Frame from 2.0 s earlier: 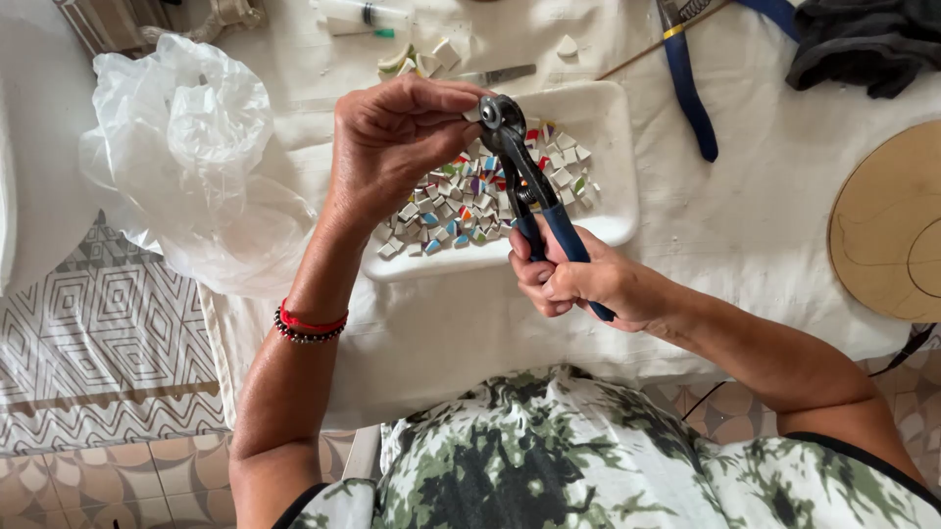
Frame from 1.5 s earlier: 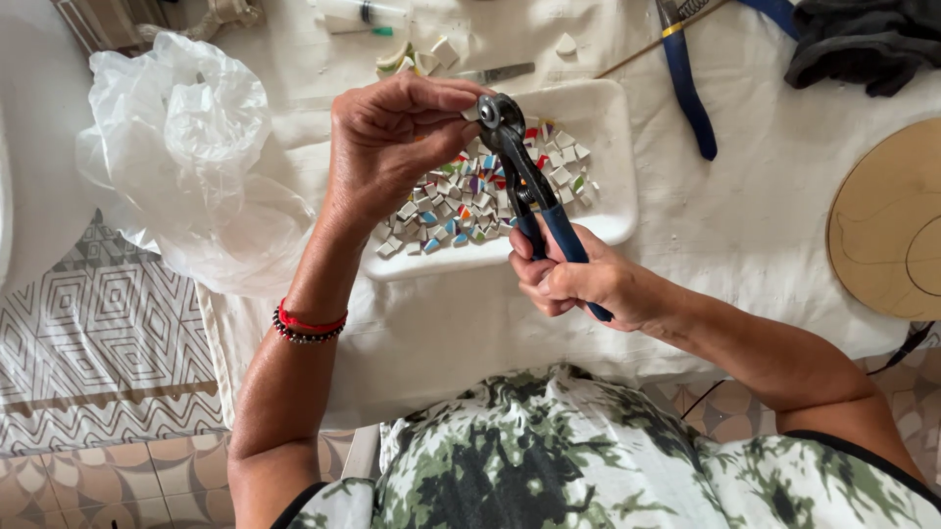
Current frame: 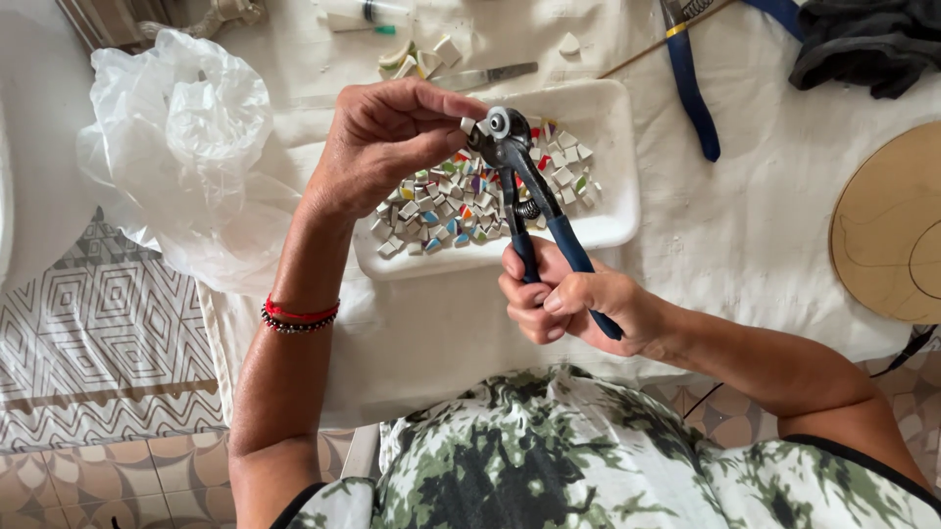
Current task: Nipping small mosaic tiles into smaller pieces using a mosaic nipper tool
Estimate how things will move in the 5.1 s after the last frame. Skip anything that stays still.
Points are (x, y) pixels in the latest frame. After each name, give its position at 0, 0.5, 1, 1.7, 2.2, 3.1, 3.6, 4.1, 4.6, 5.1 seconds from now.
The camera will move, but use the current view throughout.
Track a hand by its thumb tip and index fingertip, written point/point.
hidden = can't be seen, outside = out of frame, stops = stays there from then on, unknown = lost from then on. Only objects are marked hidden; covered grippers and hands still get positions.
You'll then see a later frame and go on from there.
wheeled mosaic nipper with blue handles: (534, 207) (526, 232) (547, 212) (542, 198) (525, 212) (527, 210) (529, 205) (528, 205) (525, 204) (516, 212)
small white tile piece: (468, 125) (469, 98) hidden hidden hidden hidden hidden hidden hidden hidden
white wedge-shaped tile piece: (568, 46) (568, 46) (538, 67) (492, 100) (436, 127) (430, 135) (448, 130) (457, 129) (449, 135) (453, 139)
left hand: (465, 134)/(476, 112) (498, 90)/(516, 81) (547, 47)/(543, 44) (487, 114)/(481, 97) (449, 149)/(395, 73) (446, 149)/(435, 115) (458, 156)/(445, 105) (454, 153)/(450, 111) (446, 147)/(446, 127) (450, 151)/(454, 131)
right hand: (554, 312)/(528, 281) (549, 322)/(510, 304) (559, 312)/(524, 282) (551, 302)/(521, 273) (532, 312)/(510, 279) (537, 310)/(514, 277) (537, 304)/(514, 274) (538, 304)/(514, 272) (542, 305)/(511, 273) (536, 313)/(501, 276)

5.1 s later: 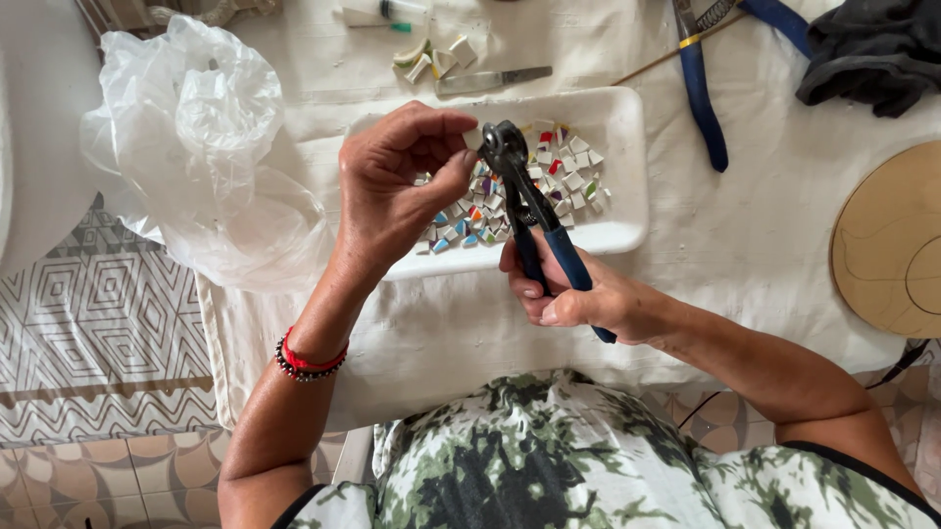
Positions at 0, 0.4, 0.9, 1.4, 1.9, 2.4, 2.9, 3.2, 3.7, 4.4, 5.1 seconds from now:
wheeled mosaic nipper with blue handles: (532, 215) (532, 213) (535, 218) (532, 225) (531, 223) (532, 226) (544, 200) (557, 183) (558, 181) (553, 185) (537, 208)
white wedge-shaped tile piece: (473, 138) (474, 141) (480, 145) (484, 153) (485, 151) (482, 148) (459, 102) (414, 8) (443, 65) (441, 98) (479, 132)
left hand: (469, 150)/(475, 130) (469, 148)/(480, 135) (487, 176)/(479, 113) (496, 174)/(490, 141) (496, 168)/(489, 137) (494, 167)/(489, 131) (461, 119)/(470, 97) (416, 22)/(428, 11) (451, 83)/(447, 39) (445, 114)/(448, 78) (492, 152)/(482, 116)
right hand: (550, 316)/(513, 278) (550, 314)/(527, 282) (553, 322)/(527, 292) (536, 323)/(510, 289) (528, 313)/(517, 293) (531, 316)/(520, 292) (562, 300)/(530, 276) (566, 283)/(537, 255) (568, 281)/(539, 254) (561, 282)/(535, 252) (550, 305)/(522, 276)

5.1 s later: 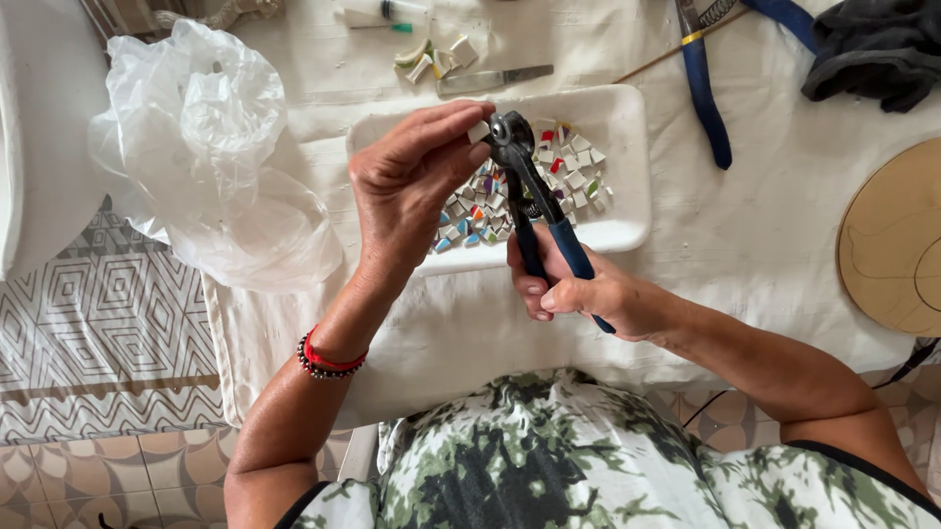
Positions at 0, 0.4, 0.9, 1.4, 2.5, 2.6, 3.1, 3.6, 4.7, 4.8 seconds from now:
wheeled mosaic nipper with blue handles: (537, 207) (536, 208) (535, 205) (532, 211) (536, 218) (533, 216) (533, 213) (555, 189) (639, 142) (643, 137)
white wedge-shaped tile piece: (478, 132) (482, 137) (480, 133) (474, 142) (482, 146) (477, 144) (461, 127) (433, 52) hidden hidden
left hand: (491, 152)/(481, 116) (491, 147)/(490, 121) (489, 148)/(483, 113) (483, 155)/(474, 140) (490, 158)/(481, 140) (487, 158)/(475, 138) (469, 135)/(457, 122) (441, 59)/(438, 40) (476, 191)/(491, 152) (465, 186)/(482, 160)
right hand: (550, 304)/(523, 275) (555, 309)/(525, 276) (549, 299)/(528, 274) (554, 308)/(529, 281) (535, 309)/(543, 289) (540, 311)/(536, 288) (557, 309)/(527, 286) (563, 291)/(535, 260) (597, 244)/(587, 204) (600, 239)/(591, 199)

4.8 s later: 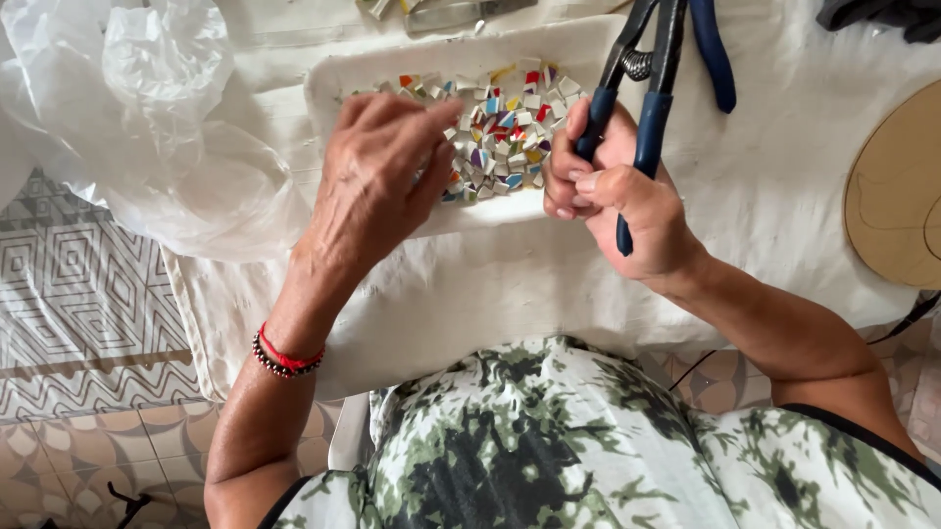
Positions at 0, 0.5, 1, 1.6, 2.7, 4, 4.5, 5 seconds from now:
wheeled mosaic nipper with blue handles: (640, 68) (620, 78) (571, 111) (523, 163) (523, 162) (521, 168) stops
small white square tile piece: hidden hidden (446, 60) (440, 71) (447, 76) (446, 84) stops
left hand: (441, 136)/(459, 104) (462, 68)/(458, 73) (432, 74)/(438, 70) (457, 84)/outside (459, 106)/outside (454, 107)/(441, 67) stops
right hand: (590, 189)/(580, 145) (582, 197)/(567, 154) (554, 228)/(536, 196) (541, 276)/(507, 241) (555, 269)/(521, 236) (539, 275)/(524, 245) (534, 276)/(515, 249) (530, 275)/(520, 246)

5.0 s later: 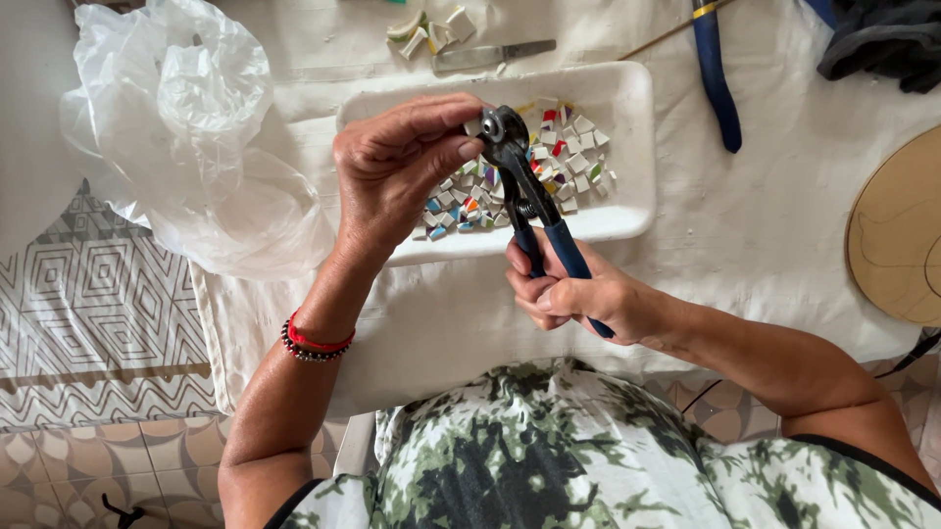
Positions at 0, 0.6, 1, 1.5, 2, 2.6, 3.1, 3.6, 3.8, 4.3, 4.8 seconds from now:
wheeled mosaic nipper with blue handles: (534, 207) (529, 209) (530, 207) (530, 209) (532, 205) (539, 210) (711, 98) (686, 98) (626, 124) (566, 164) (549, 183)
small off-white tile piece: hidden hidden hidden hidden hidden hidden hidden hidden (517, 112) (462, 103) (467, 99)
left hand: (477, 147)/(471, 114) (481, 148)/(473, 116) (477, 145)/(471, 113) (478, 147)/(470, 116) (476, 147)/(469, 113) (473, 123)/(481, 98) (550, 125)/(561, 128) (557, 119)/(568, 112) (522, 122)/(517, 123) (459, 112)/(408, 42) (460, 110)/(463, 108)
right hand: (544, 304)/(534, 276) (549, 310)/(524, 279) (549, 309)/(525, 278) (544, 307)/(531, 278) (541, 307)/(539, 281) (541, 309)/(526, 284) (639, 213)/(644, 169) (629, 217)/(630, 174) (601, 242)/(590, 203) (569, 273)/(550, 239) (564, 288)/(542, 255)

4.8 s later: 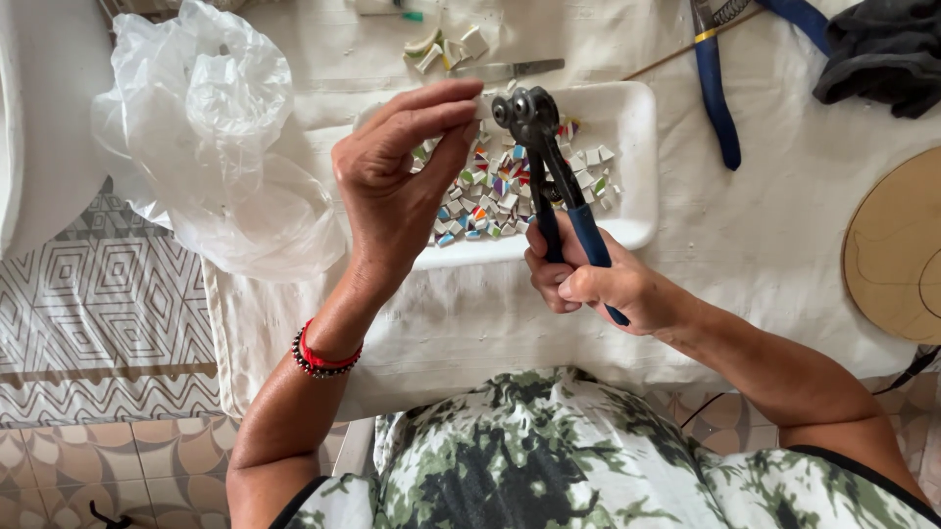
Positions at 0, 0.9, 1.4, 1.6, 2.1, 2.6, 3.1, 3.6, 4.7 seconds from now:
wheeled mosaic nipper with blue handles: (556, 191) (544, 202) (547, 205) (547, 206) (542, 208) (543, 211) (545, 210) (602, 151) (665, 123)
small off-white tile piece: (482, 107) (489, 124) (491, 121) (488, 126) (485, 130) (487, 132) (487, 130) hidden hidden
left hand: (475, 118)/(478, 115) (491, 133)/(430, 78) (499, 150)/(472, 67) (494, 155)/(486, 112) (488, 153)/(477, 126) (491, 153)/(483, 133) (489, 151)/(483, 123) (478, 159)/(505, 154) (508, 178)/(496, 171)
right hand: (569, 292)/(548, 260) (567, 306)/(537, 275) (570, 303)/(542, 274) (571, 305)/(541, 275) (569, 312)/(527, 277) (563, 308)/(541, 280) (561, 310)/(545, 279) (617, 269)/(599, 237) (644, 214)/(624, 174)

